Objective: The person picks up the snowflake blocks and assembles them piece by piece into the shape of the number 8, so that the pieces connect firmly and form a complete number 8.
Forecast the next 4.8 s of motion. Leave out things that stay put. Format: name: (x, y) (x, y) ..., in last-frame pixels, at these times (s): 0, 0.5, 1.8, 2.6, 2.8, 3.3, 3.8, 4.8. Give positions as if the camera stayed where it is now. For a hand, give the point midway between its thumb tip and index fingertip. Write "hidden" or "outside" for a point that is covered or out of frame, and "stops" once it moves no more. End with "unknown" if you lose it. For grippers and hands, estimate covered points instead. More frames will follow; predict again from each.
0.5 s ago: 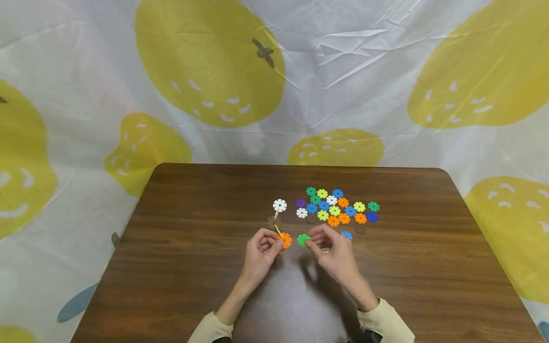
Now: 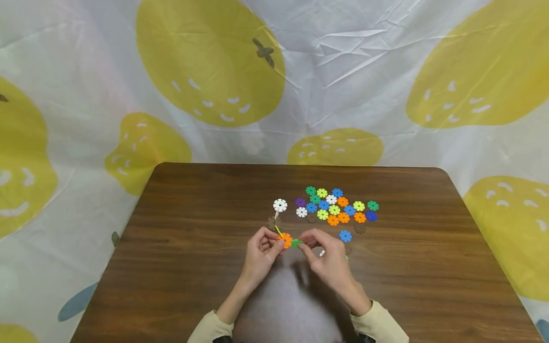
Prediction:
blue snowflake block: (345, 236) (345, 236) (345, 236) (345, 236) (345, 237) (346, 239) (336, 239) (300, 250)
right hand: (301, 239) (300, 246) (302, 243) (340, 230) (340, 235) (344, 233) (335, 234) (302, 245)

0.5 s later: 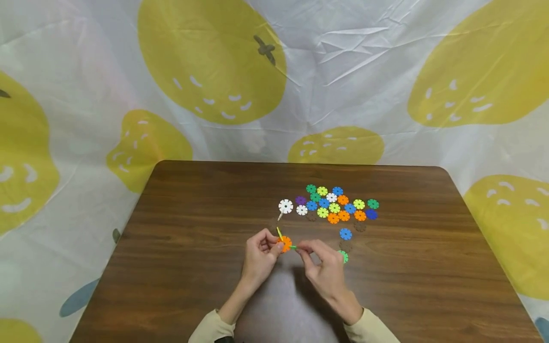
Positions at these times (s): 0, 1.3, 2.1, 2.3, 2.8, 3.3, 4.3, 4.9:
orange snowflake block: (285, 244) (281, 238) (279, 237) (278, 239) (280, 240) (279, 237) (278, 235) (279, 239)
blue snowflake block: (346, 233) (346, 233) (346, 233) (345, 235) (346, 237) (336, 237) (301, 247) (298, 251)
right hand: (300, 244) (303, 241) (340, 229) (340, 233) (344, 231) (335, 232) (302, 243) (303, 250)

